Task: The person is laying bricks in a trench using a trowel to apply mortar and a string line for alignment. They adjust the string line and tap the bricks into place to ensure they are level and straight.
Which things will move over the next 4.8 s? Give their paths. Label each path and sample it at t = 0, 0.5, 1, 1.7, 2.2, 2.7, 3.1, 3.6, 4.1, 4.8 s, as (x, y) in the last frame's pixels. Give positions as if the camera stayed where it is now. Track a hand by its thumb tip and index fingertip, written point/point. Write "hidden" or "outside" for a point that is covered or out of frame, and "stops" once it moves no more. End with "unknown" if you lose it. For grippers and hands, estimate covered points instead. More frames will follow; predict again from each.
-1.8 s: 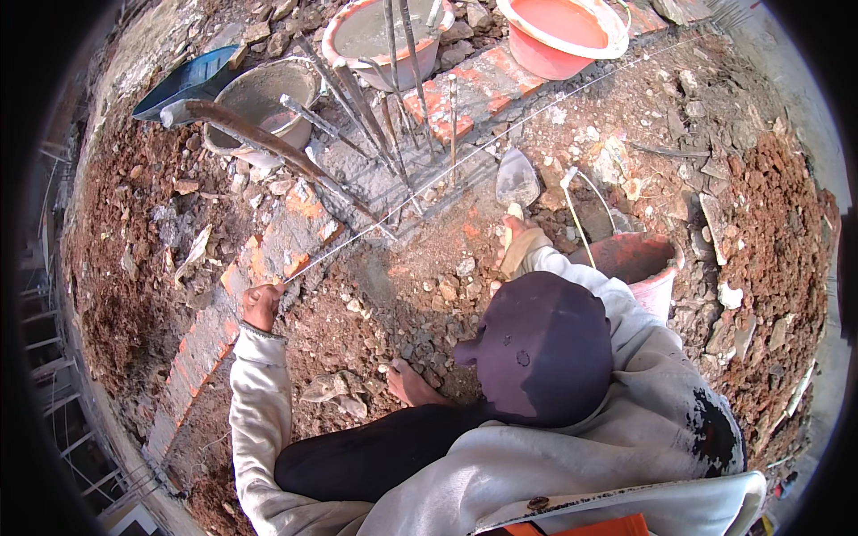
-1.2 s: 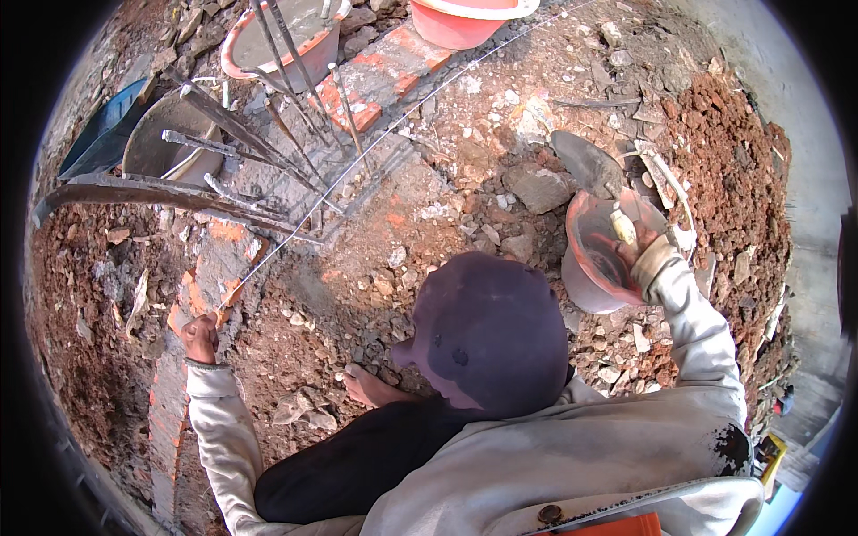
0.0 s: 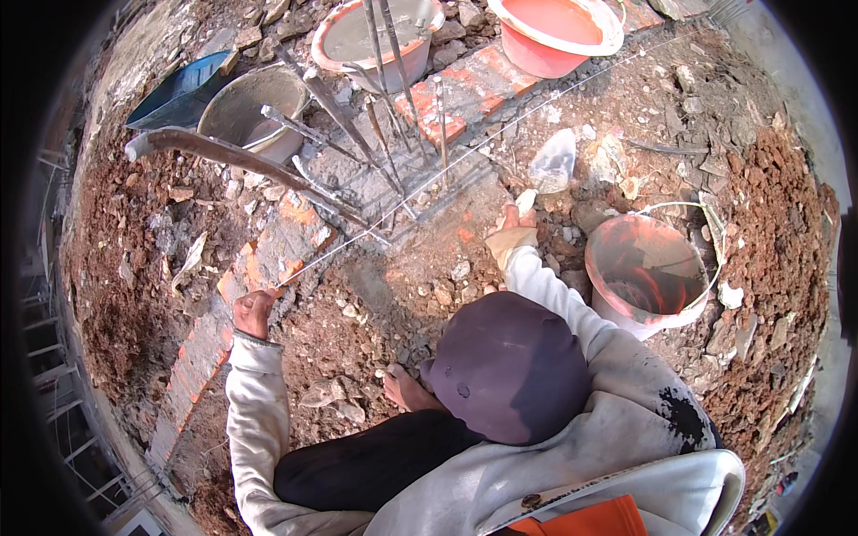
metal trowel with pale handle: (547, 172) (549, 169) (522, 170) (547, 172) (541, 164) (496, 170) (531, 165) (484, 168) (485, 165) (480, 175)
left hand: (265, 294)/(273, 305) (258, 295)/(264, 306) (266, 286)/(268, 305) (272, 277)/(279, 289) (265, 287)/(275, 293) (268, 290)/(279, 294) (261, 290)/(274, 292) (269, 298)/(276, 307) (276, 292)/(285, 298) (272, 293)/(280, 304)
right hand: (509, 204)/(514, 203) (512, 205)/(516, 203) (503, 213)/(505, 214) (509, 207)/(511, 210) (521, 202)/(509, 199) (483, 209)/(478, 208) (490, 203)/(487, 203) (466, 192)/(463, 198) (465, 199)/(462, 202) (464, 211)/(467, 212)

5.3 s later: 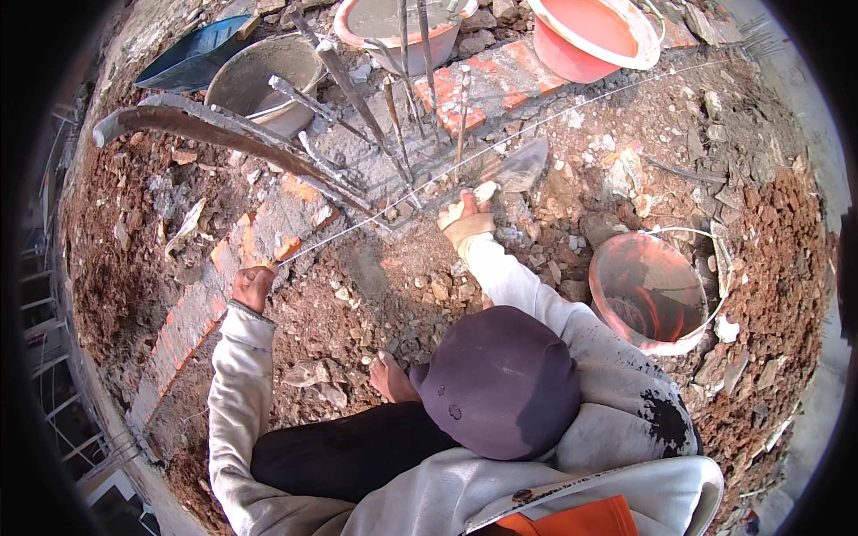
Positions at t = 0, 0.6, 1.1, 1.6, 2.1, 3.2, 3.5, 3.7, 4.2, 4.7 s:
metal trowel with pale handle: (512, 173) (508, 164) (527, 161) (501, 158) (531, 178) (542, 171) (543, 175) (497, 164) (525, 165) (520, 157)
left hand: (267, 271)/(270, 283) (265, 271)/(272, 278) (261, 270)/(270, 280) (270, 260)/(280, 266) (265, 263)/(276, 266) (263, 263)/(272, 269) (260, 266)/(269, 273) (268, 261)/(275, 271) (249, 266)/(249, 282) (205, 287)/(199, 311)
right hand: (476, 192)/(472, 193) (476, 190)/(477, 190) (485, 187)/(483, 192) (471, 188)/(467, 190) (475, 193)/(478, 193) (485, 193)/(483, 193) (477, 197)/(474, 199) (473, 192)/(464, 196) (488, 209)/(492, 204) (495, 196)/(489, 203)

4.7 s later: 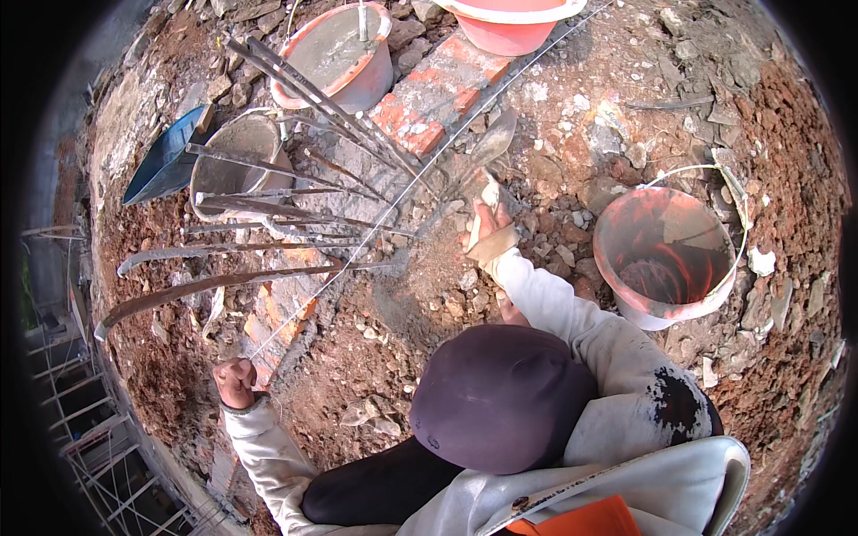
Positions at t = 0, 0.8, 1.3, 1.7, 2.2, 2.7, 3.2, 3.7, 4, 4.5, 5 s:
metal trowel with pale handle: (492, 154) (502, 102) (488, 122) (490, 107) (469, 151) (529, 146) (481, 122) (478, 127) (486, 133) (477, 125) (477, 125)
white string line: (417, 178) (406, 178) (430, 164) (412, 176) (425, 173) (402, 201) (411, 198) (419, 192) (418, 186) (409, 191) (403, 191)
left hand: (238, 363)/(239, 383) (231, 374)/(240, 395) (241, 352)/(244, 372) (240, 365)/(243, 385) (248, 355)/(247, 372) (237, 357)/(237, 375) (209, 377)/(213, 401) (199, 394)/(210, 412) (199, 387)/(208, 407) (199, 394)/(210, 416) (200, 392)/(210, 413)
right hand: (479, 202)/(477, 209) (465, 148)/(466, 153) (478, 134)/(480, 135) (465, 141)/(461, 143) (461, 175)/(456, 183) (580, 198)/(573, 176) (535, 125)/(524, 117) (524, 113)/(520, 104) (519, 119)/(513, 110) (515, 120)/(504, 108) (511, 116)/(504, 105)

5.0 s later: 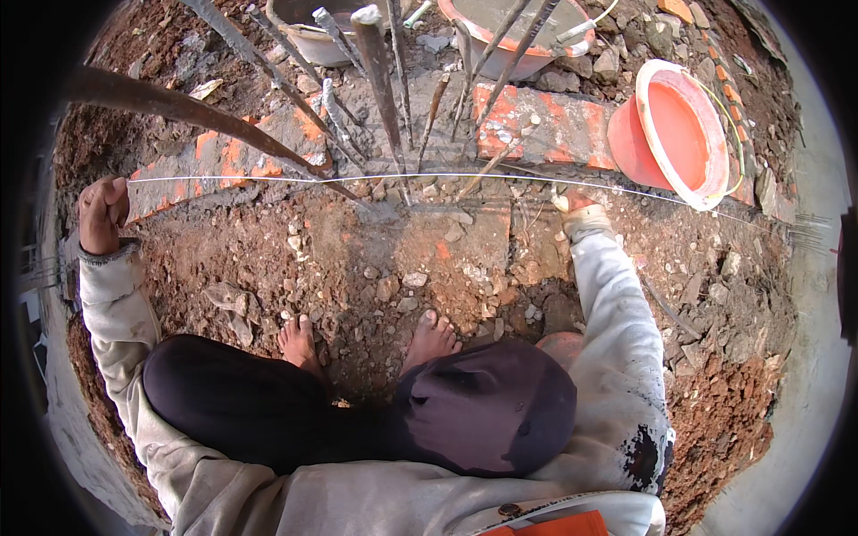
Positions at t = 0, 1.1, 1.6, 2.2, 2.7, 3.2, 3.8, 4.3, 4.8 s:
metal trowel with pale handle: (536, 178) (546, 196) (536, 181) (556, 201) (561, 234) (573, 234) (570, 220) (559, 213) (559, 211)
left hand: (113, 183)/(106, 213) (121, 188)/(112, 219) (113, 176)/(105, 209) (110, 189)/(106, 217) (116, 202)/(108, 231) (115, 212)/(110, 238) (126, 200)/(115, 227) (128, 206)/(119, 232) (120, 203)/(114, 231)
right hand: (566, 201)/(569, 188) (570, 209)/(572, 194) (562, 197)/(567, 188) (580, 225)/(587, 225) (606, 232)/(612, 236) (615, 238)/(620, 241) (590, 230)/(596, 232) (568, 248)/(574, 248) (565, 251)/(572, 250)

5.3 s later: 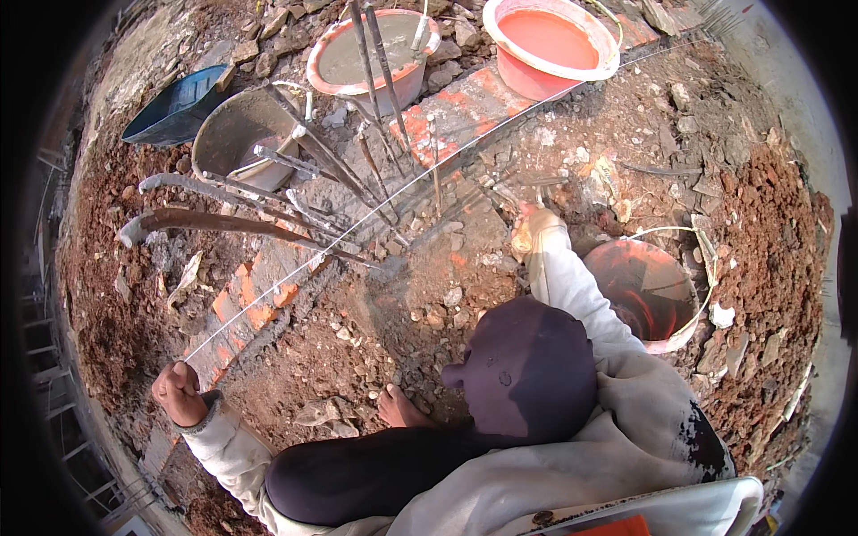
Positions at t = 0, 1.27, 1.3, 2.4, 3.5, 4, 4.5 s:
metal trowel with pale handle: (499, 192) (474, 169) (474, 164) (539, 160) (539, 160) (532, 163) (520, 143)
white string line: (405, 188) (403, 174) (399, 174) (390, 187) (391, 200) (397, 185) (391, 179)
left hand: (171, 366)/(180, 393) (157, 391)/(169, 419) (156, 393)/(169, 420) (164, 394)/(174, 423) (167, 398)/(177, 427) (163, 397)/(171, 426) (160, 397)/(170, 425)
right hand: (517, 202)/(513, 208) (456, 217)/(466, 203) (448, 236)/(456, 216) (474, 168)/(490, 167) (546, 168)/(555, 179) (512, 175)/(511, 179) (500, 167)/(484, 171)

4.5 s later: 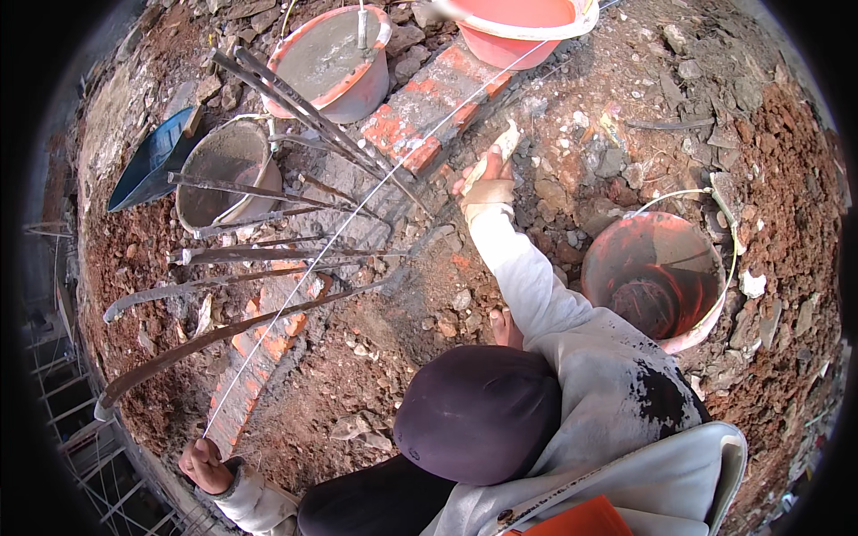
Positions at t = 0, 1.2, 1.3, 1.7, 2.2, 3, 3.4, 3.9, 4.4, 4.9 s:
metal trowel with pale handle: (516, 118) (501, 115) (507, 108) (499, 127) (523, 164) (510, 161) (519, 180) (514, 174) (551, 139) (611, 65)
white string line: (379, 185) (386, 183) (377, 195) (380, 212) (365, 232) (369, 224) (380, 203) (382, 185) (396, 170) (387, 160)
right hand: (496, 150)/(481, 156) (498, 138)/(475, 153) (499, 137)/(478, 154) (506, 148)/(486, 166) (556, 174)/(552, 192) (551, 161)/(566, 185) (562, 178)/(574, 198) (560, 169)/(573, 190) (578, 144)/(591, 158) (572, 93)/(557, 94)

